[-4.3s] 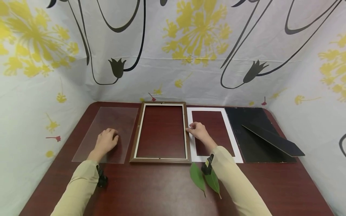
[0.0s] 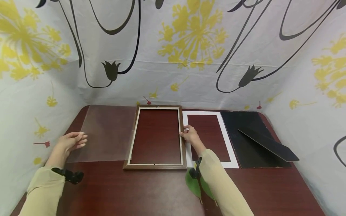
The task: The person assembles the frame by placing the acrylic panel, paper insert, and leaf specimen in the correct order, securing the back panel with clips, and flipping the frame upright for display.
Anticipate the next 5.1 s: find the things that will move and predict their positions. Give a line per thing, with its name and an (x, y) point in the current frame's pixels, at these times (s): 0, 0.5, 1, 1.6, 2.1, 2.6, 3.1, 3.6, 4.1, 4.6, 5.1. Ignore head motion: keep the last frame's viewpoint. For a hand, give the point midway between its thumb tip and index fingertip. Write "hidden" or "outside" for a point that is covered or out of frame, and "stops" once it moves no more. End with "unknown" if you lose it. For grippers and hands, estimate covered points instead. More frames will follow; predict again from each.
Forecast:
clear acrylic panel: (104, 131) (122, 131) (137, 132) (149, 131) (155, 133) (157, 135) stops
left hand: (90, 134) (103, 133) (118, 133) (130, 133) (135, 135) (136, 135) (137, 135) (138, 137) (138, 137) stops

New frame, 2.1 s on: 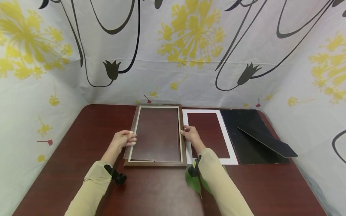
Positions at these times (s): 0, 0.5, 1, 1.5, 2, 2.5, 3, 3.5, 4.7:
right hand: (185, 128) (185, 128) (185, 128) (185, 128) (185, 128) (185, 128) (185, 128) (185, 128) (218, 131)

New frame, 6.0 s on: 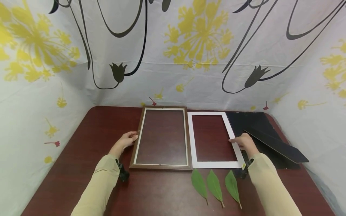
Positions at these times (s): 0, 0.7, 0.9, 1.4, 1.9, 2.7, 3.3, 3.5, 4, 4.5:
white paper mat: (213, 138) (214, 136) (215, 136) (218, 134) (218, 129) (205, 131) (197, 133) (193, 134) (182, 134) (173, 133)
right hand: (238, 142) (240, 137) (240, 136) (245, 134) (245, 130) (232, 131) (222, 135) (219, 136) (208, 138) (198, 138)

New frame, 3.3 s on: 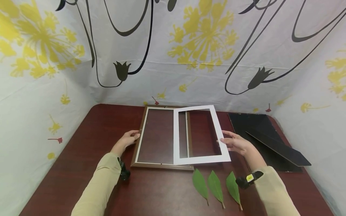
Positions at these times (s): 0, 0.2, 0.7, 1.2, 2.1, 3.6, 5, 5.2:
white paper mat: (199, 134) (195, 134) (184, 134) (175, 133) (165, 134) stops
green leaf: (201, 184) (201, 184) (201, 184) (201, 184) (201, 184) (201, 184) (203, 179) (202, 175)
right hand: (224, 136) (221, 137) (210, 139) (200, 139) (189, 140) (199, 157) (203, 170) (203, 167)

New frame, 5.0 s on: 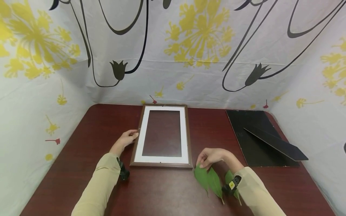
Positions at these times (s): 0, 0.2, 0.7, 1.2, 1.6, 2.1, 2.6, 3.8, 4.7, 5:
green leaf: (202, 176) (201, 173) (202, 165) (201, 152) (194, 144) (181, 137) (172, 133) (157, 123) stops
right hand: (202, 168) (202, 164) (203, 156) (201, 144) (194, 135) (183, 128) (174, 125) (161, 115) (170, 111) (178, 117)

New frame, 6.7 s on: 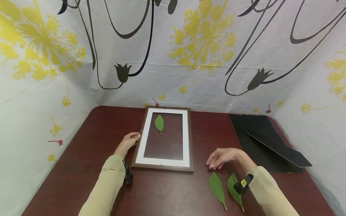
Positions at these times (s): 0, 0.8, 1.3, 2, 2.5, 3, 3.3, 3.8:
green leaf: (217, 188) (218, 188) (216, 179) (208, 164) (199, 148) (184, 138) (181, 130) (177, 127)
right hand: (212, 166) (217, 177) (214, 167) (208, 153) (201, 138) (187, 128) (183, 121) (180, 117)

